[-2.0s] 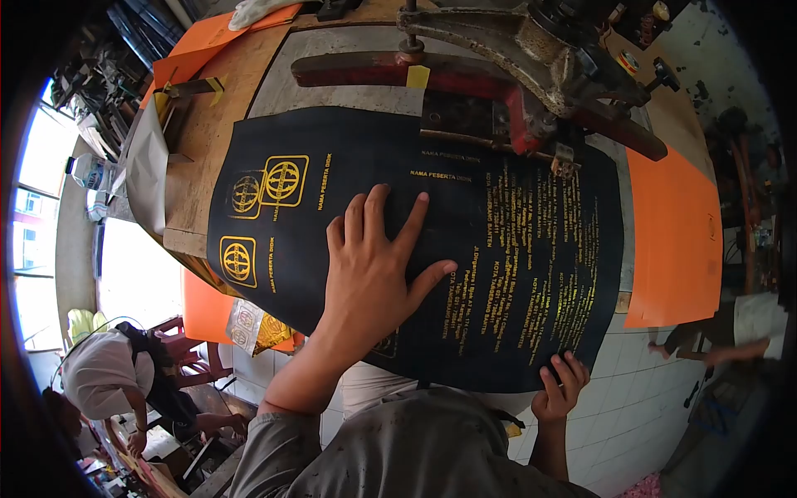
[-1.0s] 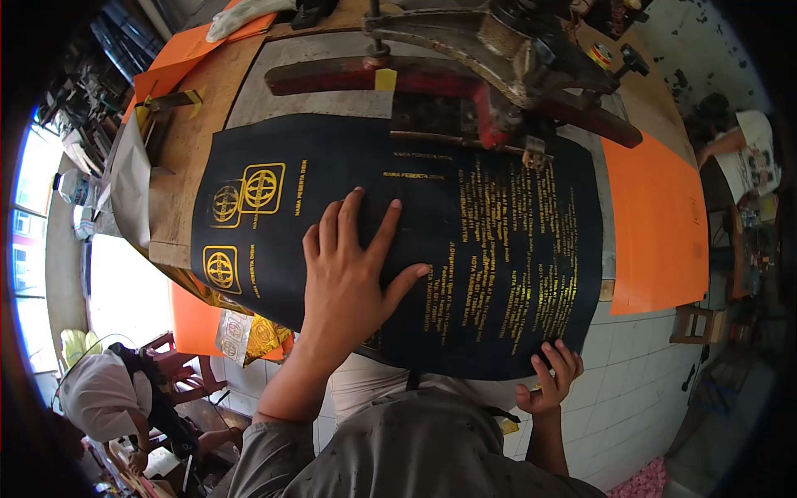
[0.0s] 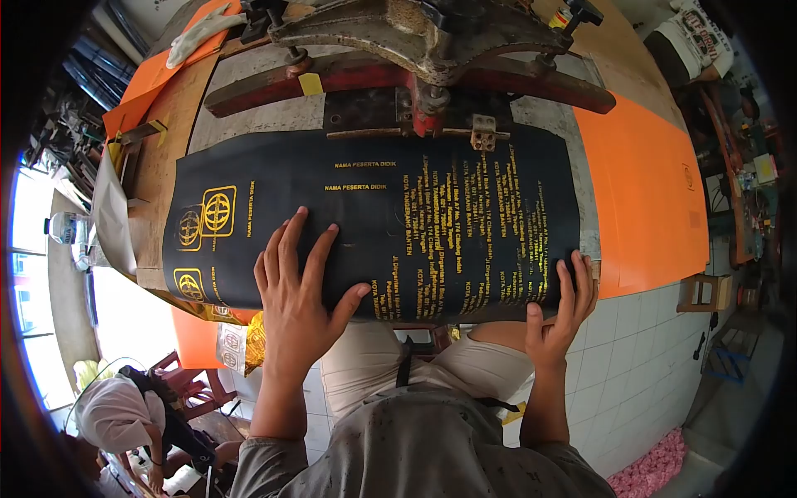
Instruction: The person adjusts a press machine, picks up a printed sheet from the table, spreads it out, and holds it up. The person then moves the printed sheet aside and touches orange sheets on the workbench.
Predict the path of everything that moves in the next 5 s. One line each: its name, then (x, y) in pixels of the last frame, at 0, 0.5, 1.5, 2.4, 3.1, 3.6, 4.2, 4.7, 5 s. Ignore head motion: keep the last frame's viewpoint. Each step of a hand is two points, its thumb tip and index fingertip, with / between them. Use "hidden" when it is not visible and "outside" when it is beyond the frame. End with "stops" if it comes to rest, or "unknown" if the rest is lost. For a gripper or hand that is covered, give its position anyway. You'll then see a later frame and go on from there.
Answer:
black sheet with gold printing: (357, 249) (359, 246) (354, 252) (342, 289) (252, 463) hidden hidden outside outside
left hand: (364, 285)/(330, 226) (382, 293)/(354, 237) (386, 307)/(355, 233) (167, 318)/(164, 299) (66, 348)/(66, 315) unknown
right hand: (534, 302)/(563, 264) (533, 300)/(563, 263) (536, 296)/(565, 262) (553, 274)/(597, 247) (759, 345)/(770, 291) unknown

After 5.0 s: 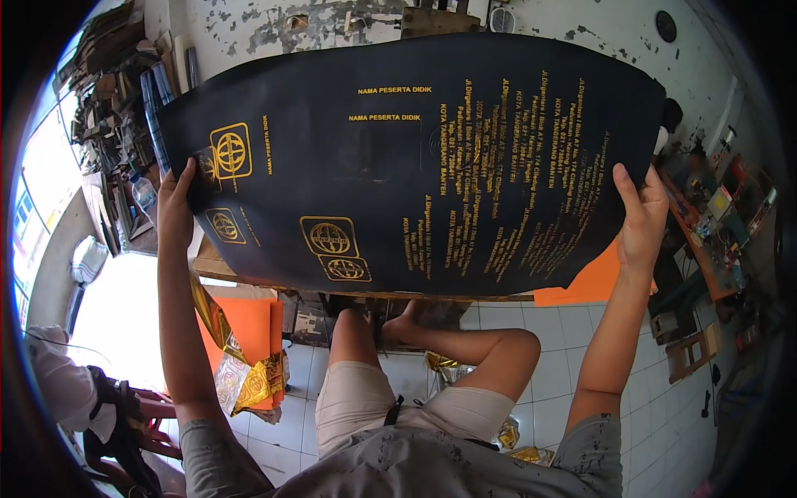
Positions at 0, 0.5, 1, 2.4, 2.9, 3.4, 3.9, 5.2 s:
black sheet with gold printing: (387, 176) (388, 176) (391, 178) (410, 179) (407, 178) (403, 179) (402, 181) (407, 190)
left hand: (189, 161)/(197, 154) (192, 161)/(201, 155) (188, 161)/(199, 157) (198, 159)/(205, 153) (201, 161)/(207, 155) (212, 167)/(221, 163) (213, 169)/(222, 163) (218, 171)/(227, 169)
right hand: (620, 166)/(620, 143) (617, 167)/(617, 147) (613, 169)/(613, 148) (621, 169)/(627, 149) (620, 169)/(626, 149) (628, 172)/(634, 148) (637, 175)/(641, 152) (632, 178)/(634, 155)

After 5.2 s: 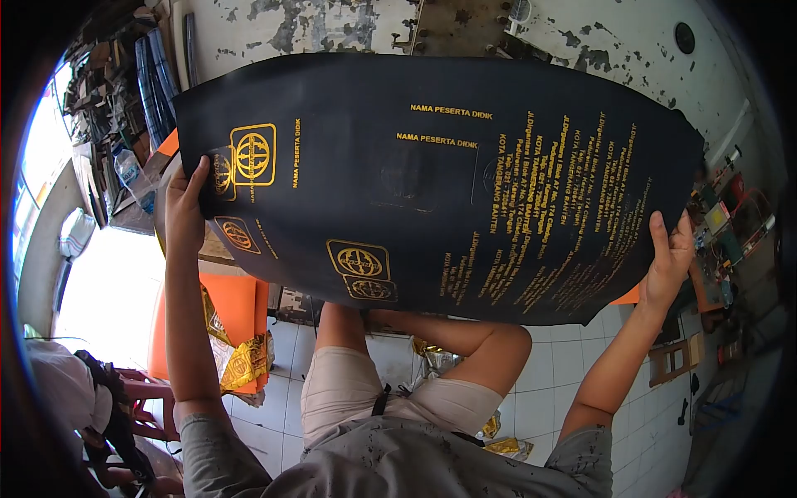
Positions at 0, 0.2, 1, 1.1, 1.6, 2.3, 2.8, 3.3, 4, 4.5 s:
right hand: (657, 213)/(662, 187) (655, 211)/(661, 186) (643, 207)/(649, 183) (643, 208)/(648, 184) (634, 208)/(641, 185) (627, 209)/(632, 189) (627, 211)/(632, 190) (634, 206)/(639, 185) (632, 207)/(636, 187) (627, 207)/(633, 189)

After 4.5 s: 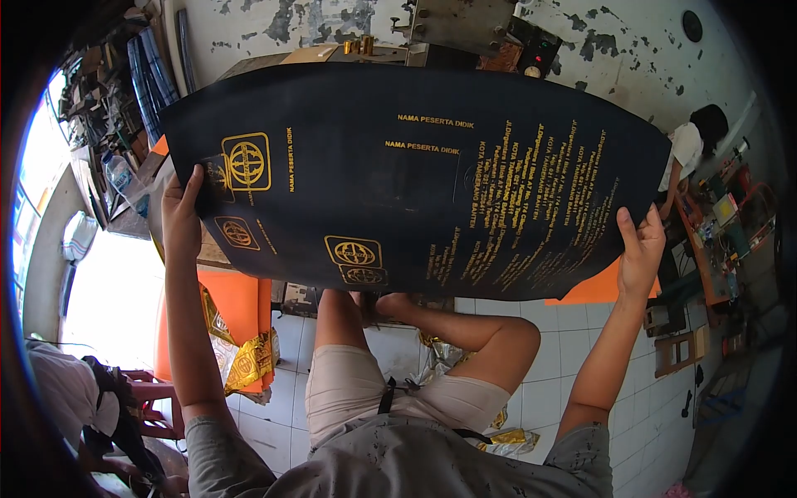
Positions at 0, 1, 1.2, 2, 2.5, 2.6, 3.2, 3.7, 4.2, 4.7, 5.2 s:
black sheet with gold printing: (413, 199) (397, 249) (393, 253) (390, 248) stops
left hand: (196, 168)/(207, 160) (246, 202)/(235, 191) (254, 214)/(238, 186) (265, 205)/(255, 186) (403, 280)/(386, 237) (401, 279)/(385, 237) (405, 266)/(382, 226) (424, 286)/(408, 243) (371, 247)/(348, 215) (373, 252)/(353, 215) (372, 268)/(350, 236)
right hand: (624, 205)/(632, 186) (535, 235)/(548, 215) (530, 237)/(545, 212) (522, 234)/(525, 225) (452, 262)/(458, 239) (430, 263)/(436, 238) (418, 258)/(429, 223) (419, 258)/(430, 222) (417, 258)/(430, 222) (417, 256)/(430, 222) (423, 261)/(433, 241)

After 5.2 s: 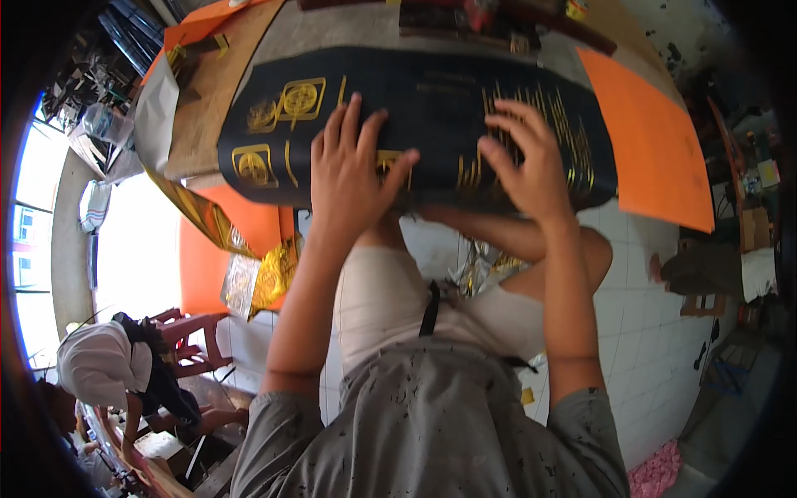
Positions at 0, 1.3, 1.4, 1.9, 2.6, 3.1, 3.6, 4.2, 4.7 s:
black sheet with gold printing: (430, 129) (433, 130) (433, 130) (433, 130) (453, 137) (468, 145) (462, 133) (429, 89) (390, 73)
left hand: (414, 155)/(380, 113) (305, 247)/(305, 245) (348, 256)/(346, 254) (308, 231)/(309, 229) (241, 199)/(242, 186) (206, 192)/(218, 179) (220, 142)/(214, 110) (217, 119)/(211, 96) (215, 94)/(203, 77)
right hand: (484, 145)/(496, 120) (575, 250)/(576, 241) (569, 250)/(568, 247) (589, 222)/(593, 208) (594, 217)/(586, 213) (629, 223)/(611, 206) (641, 189)/(655, 150) (608, 141)/(616, 112) (564, 104)/(583, 113)

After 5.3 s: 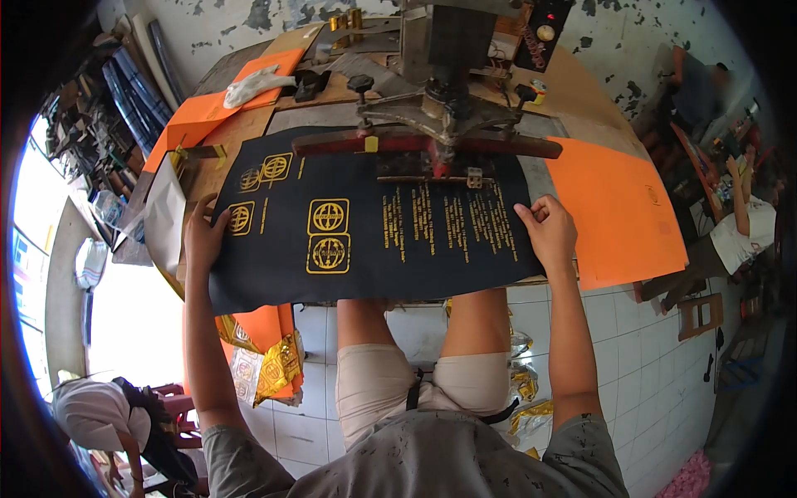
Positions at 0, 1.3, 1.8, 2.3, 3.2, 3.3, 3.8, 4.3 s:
black sheet with gold printing: (367, 203) (393, 187) (394, 188) (394, 188) (394, 188) (394, 188) (392, 190) (392, 234)
left hand: (227, 211)/(214, 195) (250, 192)/(238, 181) (298, 332)/(307, 330) (363, 332)/(373, 335) (362, 330)/(356, 315) (366, 312)/(360, 292) (367, 271)/(364, 260) (363, 350)/(360, 344)
right hand: (519, 208)/(537, 216) (538, 198)/(554, 196) (533, 285)/(549, 258) (528, 290)/(553, 269) (518, 258)/(515, 237) (516, 260)/(513, 237) (518, 247)/(515, 232) (519, 328)/(518, 312)

